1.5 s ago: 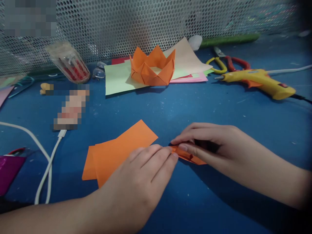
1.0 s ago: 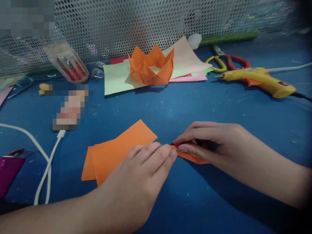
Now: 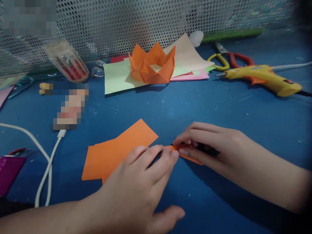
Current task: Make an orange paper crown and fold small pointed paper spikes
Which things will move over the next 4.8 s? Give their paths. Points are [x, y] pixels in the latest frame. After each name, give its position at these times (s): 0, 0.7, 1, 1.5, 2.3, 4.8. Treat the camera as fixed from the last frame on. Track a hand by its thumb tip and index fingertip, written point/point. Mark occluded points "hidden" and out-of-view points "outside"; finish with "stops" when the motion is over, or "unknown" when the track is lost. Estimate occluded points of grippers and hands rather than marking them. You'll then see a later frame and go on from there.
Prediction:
folded orange paper spike: [181, 153] [180, 152] [182, 152] [182, 153] [179, 154] [197, 155]
left hand: [186, 199]/[176, 156] [185, 201]/[172, 153] [183, 192]/[168, 153] [179, 185]/[166, 150] [179, 181]/[163, 153] [172, 172]/[181, 159]
right hand: [178, 144]/[175, 152] [184, 145]/[178, 161] [182, 143]/[177, 157] [184, 143]/[172, 154] [186, 146]/[165, 156] unknown

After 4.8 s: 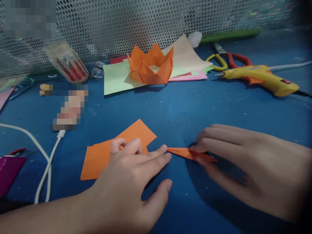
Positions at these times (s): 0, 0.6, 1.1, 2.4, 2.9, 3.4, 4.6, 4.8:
folded orange paper spike: [189, 153] [178, 156] [177, 183] [188, 187] hidden hidden [187, 187] [182, 193]
left hand: [165, 170]/[175, 157] [160, 160]/[164, 156] [165, 161]/[163, 173] [168, 163]/[167, 181] [173, 172]/[170, 194] [168, 168]/[164, 183] [167, 170]/[168, 188] [173, 178]/[170, 197]

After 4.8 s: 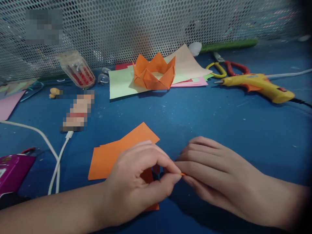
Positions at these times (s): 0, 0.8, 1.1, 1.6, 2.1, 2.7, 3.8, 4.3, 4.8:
folded orange paper spike: [184, 175] [189, 163] [184, 157] [188, 100] [186, 98] [183, 101] stops
orange paper rectangle: [145, 177] [145, 177] [145, 177] [145, 177] [142, 180] [147, 151] [166, 148] [166, 150] [168, 153]
orange paper rectangle: [102, 162] [102, 162] [102, 162] [102, 162] [100, 154] hidden [110, 164] [109, 158] [106, 155]
left hand: [177, 170]/[175, 183] [162, 154]/[164, 167] [158, 148]/[159, 162] [146, 132]/[152, 135] [153, 210]/[153, 144] [150, 162]/[159, 150] [163, 167]/[160, 137] [158, 152]/[157, 151] [154, 148]/[163, 151]
right hand: [182, 170]/[174, 176] [180, 164]/[184, 181] [181, 160]/[173, 168] [190, 110]/[184, 92] [189, 112]/[183, 97] [184, 121]/[175, 105] [174, 155]/[176, 153] [170, 155]/[161, 145] [175, 142]/[168, 148]

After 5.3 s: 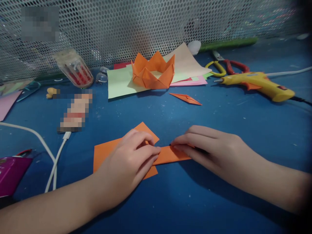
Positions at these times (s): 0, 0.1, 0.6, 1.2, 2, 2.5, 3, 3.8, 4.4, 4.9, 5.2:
orange paper rectangle: [170, 154] [170, 154] [169, 151] [170, 150] [168, 149] [169, 151] [164, 149] [167, 157] [169, 153] [173, 153] [176, 160]
left hand: [153, 147]/[160, 155] [156, 150]/[162, 158] [157, 165]/[162, 162] [155, 166]/[159, 162] [156, 166]/[161, 162] [142, 173]/[143, 181] [145, 151]/[155, 154] [164, 159]/[159, 166] [158, 157]/[161, 163] [162, 164]/[159, 164] [162, 160]/[157, 158]
right hand: [180, 140]/[172, 149] [181, 140]/[171, 149] [177, 137]/[172, 145] [178, 137]/[172, 146] [185, 152]/[175, 163] [204, 154]/[196, 164] [176, 147]/[164, 147] [169, 163]/[173, 165] [171, 153]/[180, 168] [171, 149]/[165, 143] [172, 145]/[160, 152]

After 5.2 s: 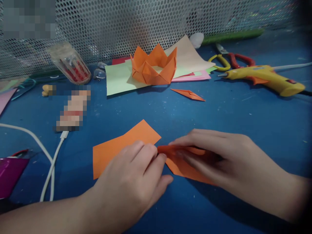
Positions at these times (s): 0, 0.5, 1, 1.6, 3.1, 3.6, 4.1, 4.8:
orange paper rectangle: [186, 164] [195, 178] [197, 175] [199, 175] [196, 165] [190, 141] [187, 139] [187, 140]
left hand: [171, 166]/[162, 160] [174, 167]/[170, 161] [175, 167]/[172, 162] [178, 168]/[174, 160] [176, 169]/[174, 160] [175, 169]/[179, 158] [174, 173]/[176, 158] [174, 169]/[179, 158]
right hand: [180, 146]/[166, 154] [185, 148]/[169, 150] [194, 148]/[174, 151] [210, 156]/[182, 160] unknown

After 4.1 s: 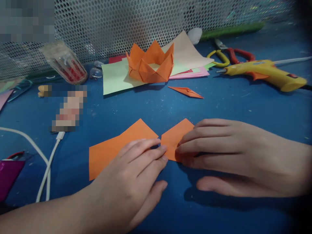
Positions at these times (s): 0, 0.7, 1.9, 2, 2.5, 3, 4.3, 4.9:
orange paper rectangle: [179, 139] [179, 140] [176, 138] [176, 138] [172, 138] [172, 138] [174, 136] [173, 135]
left hand: [164, 176]/[168, 160] [164, 173]/[172, 160] [159, 164]/[166, 159] [158, 161]/[165, 157] [155, 160]/[165, 156] [158, 160]/[166, 156] [160, 159]/[163, 155] [155, 157]/[161, 154]
right hand: [192, 178]/[184, 167] [183, 166]/[178, 164] [177, 151]/[172, 157] [179, 154]/[173, 160] [173, 147]/[173, 156] [171, 143]/[174, 154] [174, 138]/[188, 150] [174, 137]/[189, 150]

